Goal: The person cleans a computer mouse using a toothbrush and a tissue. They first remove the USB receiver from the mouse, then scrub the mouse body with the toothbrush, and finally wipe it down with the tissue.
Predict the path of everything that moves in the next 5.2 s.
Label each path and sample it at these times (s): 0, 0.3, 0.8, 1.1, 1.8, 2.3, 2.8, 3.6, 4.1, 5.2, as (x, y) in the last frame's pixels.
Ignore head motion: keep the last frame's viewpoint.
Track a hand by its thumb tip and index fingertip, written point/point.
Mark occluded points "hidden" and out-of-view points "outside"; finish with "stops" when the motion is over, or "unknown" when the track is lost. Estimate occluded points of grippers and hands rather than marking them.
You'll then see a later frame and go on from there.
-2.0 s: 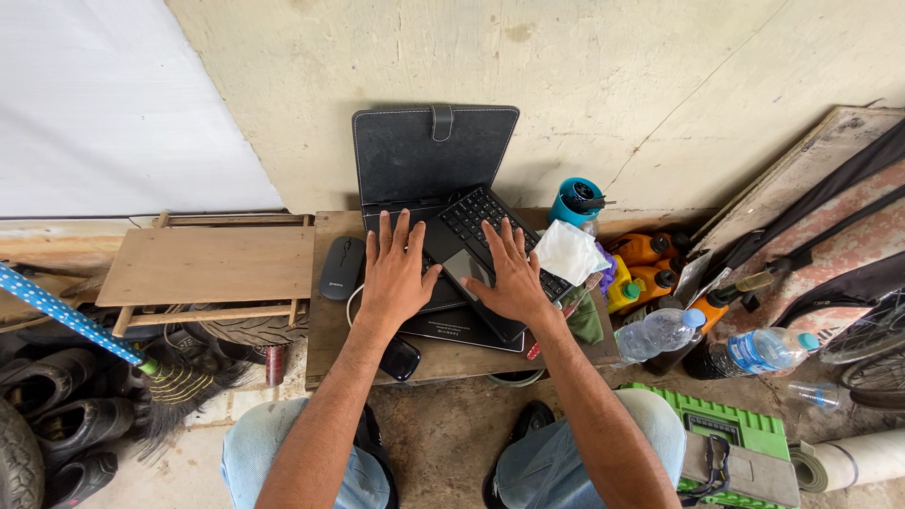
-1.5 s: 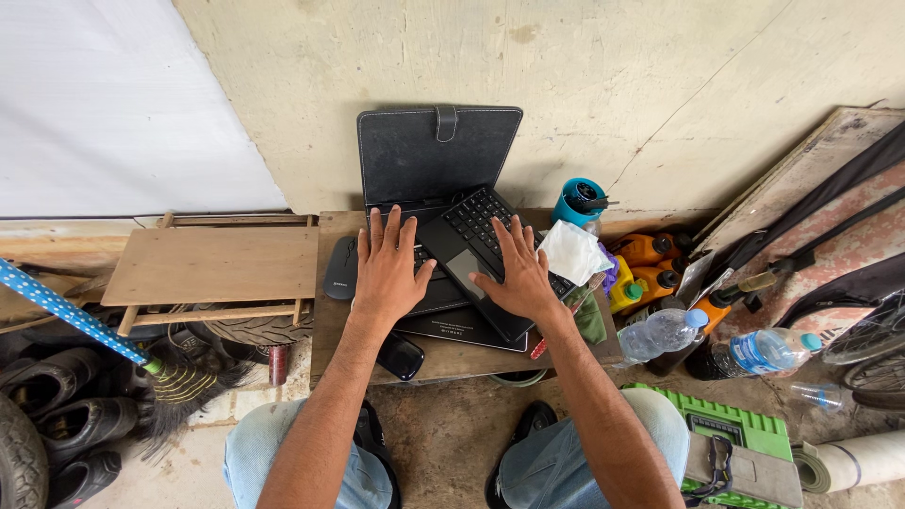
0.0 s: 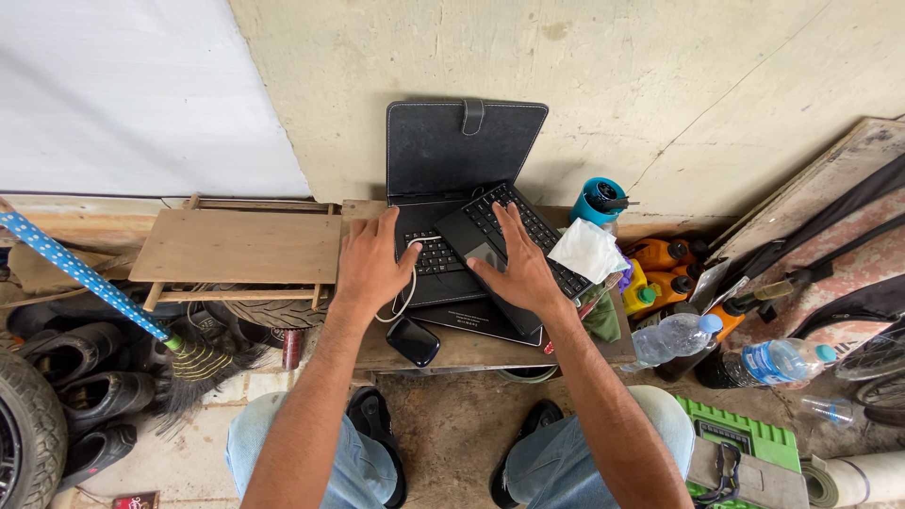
black wireless mouse: hidden (376, 237) (379, 242) (378, 209) (465, 207) (464, 193) (480, 192) (478, 206) (476, 206) (487, 181)
left hand: (415, 248)/(392, 209) (385, 237)/(368, 211) (389, 264)/(359, 234) (393, 222)/(362, 200) (442, 186)/(473, 192) (438, 182)/(468, 179) (463, 194)/(482, 181) (459, 204)/(480, 202) (456, 204)/(478, 208) (483, 195)/(480, 176)
right hand: (472, 262)/(500, 203) (444, 269)/(463, 207) (440, 275)/(457, 215) (452, 257)/(464, 219) (504, 211)/(516, 180) (463, 251)/(464, 232) (464, 252)/(475, 237) (465, 256)/(477, 245) (466, 257)/(477, 245) (473, 250)/(478, 238)

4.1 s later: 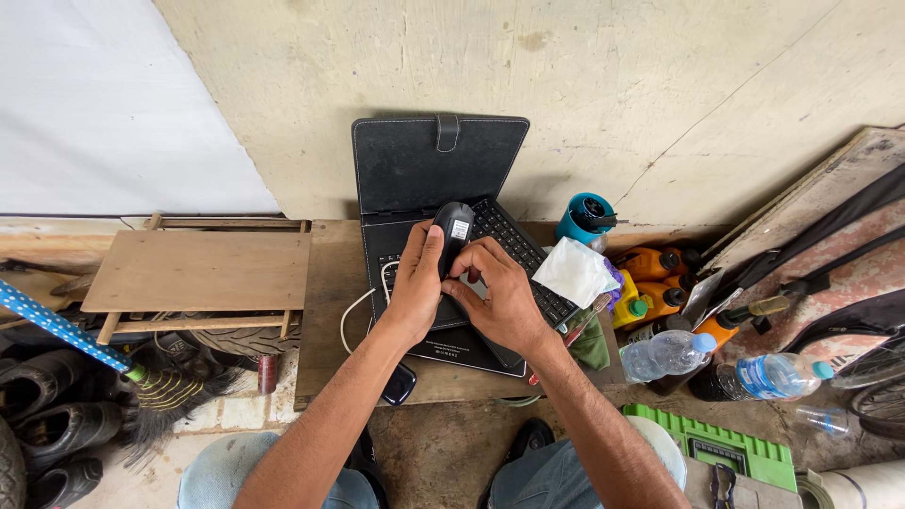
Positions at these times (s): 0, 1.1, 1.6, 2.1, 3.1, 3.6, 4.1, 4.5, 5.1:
black wireless mouse: (451, 235) (458, 214) (364, 233) (351, 267) (329, 286) stops
small USB receiver: hidden hidden (460, 248) (460, 244) (481, 266) (517, 274) (488, 264) (442, 246) (398, 235)
red toothbrush: (577, 329) (577, 329) (577, 329) (577, 329) (577, 329) (553, 357) (563, 321) (523, 247) (436, 250)
left hand: (432, 229)/(456, 231) (457, 225)/(455, 202) (383, 245)/(343, 210) (365, 289)/(335, 251) (475, 264)/(479, 258) (511, 272)/(513, 270) (488, 265)/(487, 258) (441, 243)/(442, 234) (398, 234)/(394, 217)
right hand: (444, 286)/(455, 274) (450, 279)/(456, 268) (470, 253)/(467, 251) (477, 248)/(468, 246) (501, 278)/(500, 272) (562, 350)/(549, 342) (560, 327)/(565, 309) (527, 228)/(522, 223) (466, 283)/(463, 264)

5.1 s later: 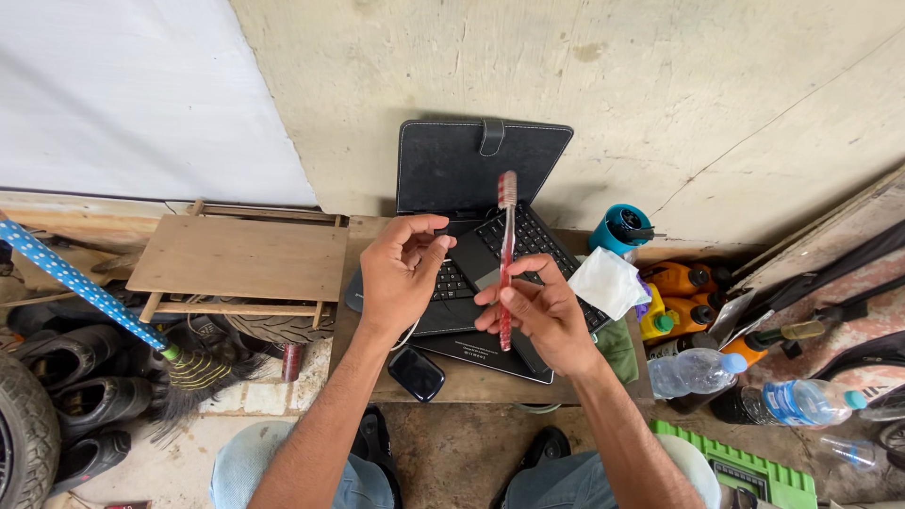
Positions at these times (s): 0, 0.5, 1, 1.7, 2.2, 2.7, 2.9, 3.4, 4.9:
small USB receiver: (444, 238) (451, 240) (464, 242) (477, 253) (502, 269) (496, 269) (479, 251) (462, 238) (456, 233)
red toothbrush: (506, 260) (486, 275) (502, 269) (535, 254) (561, 244) (553, 250) (539, 253) (512, 265) (532, 255)
left hand: (444, 237)/(442, 220) (453, 241)/(427, 226) (465, 246)/(437, 234) (482, 263)/(482, 243) (501, 279)/(504, 263) (490, 273)/(491, 264) (473, 257)/(472, 248) (457, 243)/(455, 237) (451, 238)/(450, 235)
right hand: (508, 292)/(506, 272) (505, 304)/(482, 308) (511, 291)/(496, 295) (521, 274)/(496, 284) (519, 271)/(502, 271) (503, 278)/(494, 265) (523, 269)/(491, 268) (510, 278)/(491, 287) (513, 268)/(502, 282)

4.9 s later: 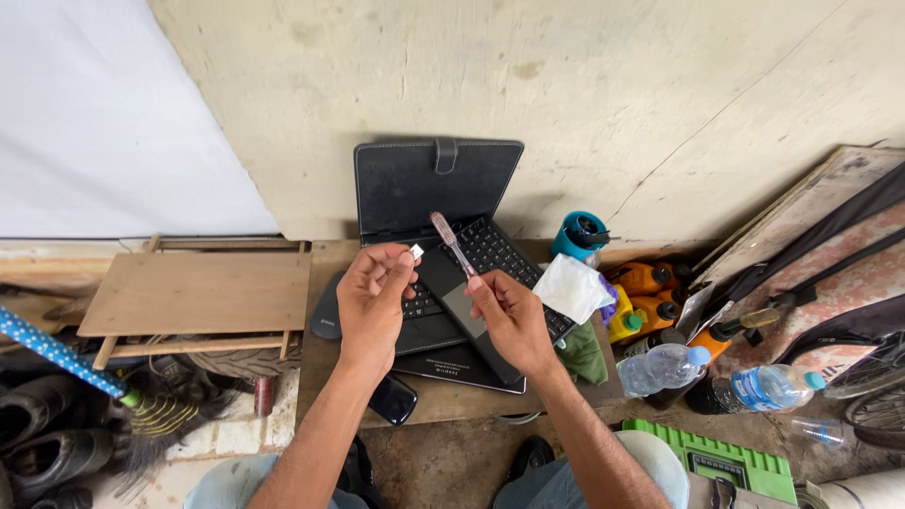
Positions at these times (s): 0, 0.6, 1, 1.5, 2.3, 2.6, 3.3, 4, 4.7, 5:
red toothbrush: (470, 270) (479, 266) (458, 283) (463, 282) (471, 278) (469, 278) (474, 272) (459, 289) (458, 292) (465, 281)
left hand: (411, 257)/(410, 254) (408, 262)/(411, 258) (408, 259)/(408, 254) (412, 262)/(413, 247) (402, 256)/(404, 248) (403, 259)/(405, 251) (413, 266)/(394, 247) (419, 268)/(428, 256) (408, 261)/(415, 258) (404, 263)/(411, 267)
right hand: (476, 281)/(468, 295) (482, 279)/(474, 269) (468, 297)/(459, 288) (476, 290)/(456, 289) (481, 286)/(467, 284) (481, 287)/(465, 285) (486, 286)/(474, 280) (474, 299)/(459, 290) (471, 301)/(463, 290) (480, 289)/(471, 280)

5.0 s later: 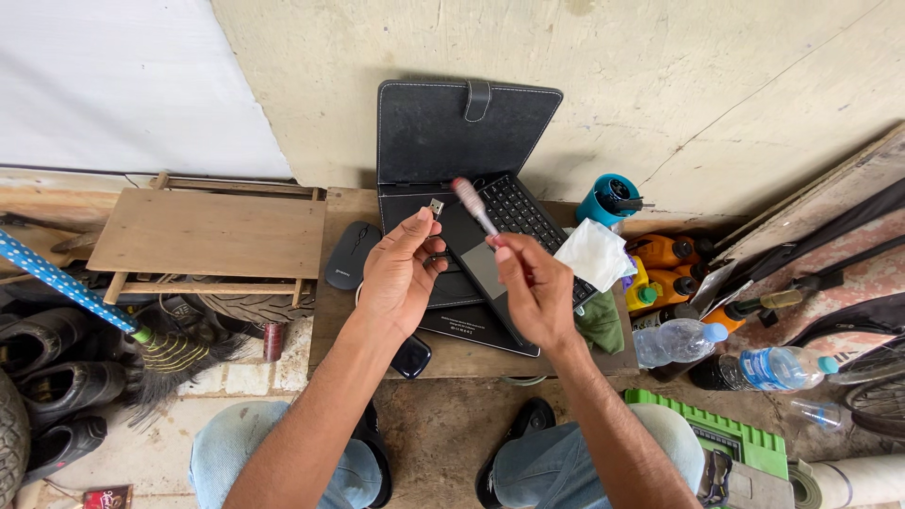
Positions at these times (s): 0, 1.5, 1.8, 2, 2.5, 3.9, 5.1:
small USB receiver: (434, 208) (429, 208) (431, 207) (424, 213) (424, 219) (479, 216) (479, 216)
red toothbrush: (493, 236) (507, 242) (494, 244) (502, 247) (453, 283) (466, 303) (466, 303)
white tissue: (594, 254) (594, 254) (594, 254) (594, 254) (594, 254) (551, 251) (517, 269)
left hand: (423, 214)/(430, 219) (424, 218)/(420, 206) (425, 216)/(427, 208) (421, 217)/(423, 214) (422, 222)/(425, 220) (482, 218)/(484, 219) (477, 226)/(485, 208)
right hand: (503, 247)/(493, 237) (519, 253)/(494, 267) (502, 257)/(489, 257) (506, 259)/(501, 252) (455, 284)/(451, 269) (550, 244)/(552, 241) (531, 226)/(518, 226)

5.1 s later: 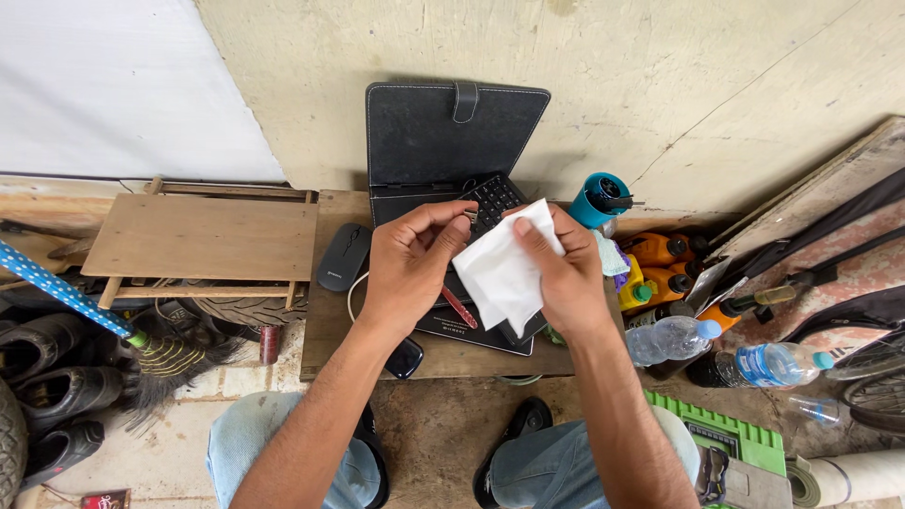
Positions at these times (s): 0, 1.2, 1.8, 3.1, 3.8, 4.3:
small USB receiver: (470, 215) (480, 230) (457, 222) (457, 214) (461, 217) (458, 222)
white tissue: (506, 267) (501, 274) (517, 251) (481, 256) (492, 260) (491, 258)
left hand: (468, 225)/(475, 207) (473, 242)/(480, 231) (453, 230)/(459, 222) (461, 227)/(453, 203) (463, 229)/(456, 206) (462, 233)/(457, 211)
right hand: (522, 225)/(509, 225) (495, 246)/(507, 240) (527, 212)/(535, 219) (488, 235)/(480, 220) (495, 234)/(486, 220) (485, 234)/(473, 224)

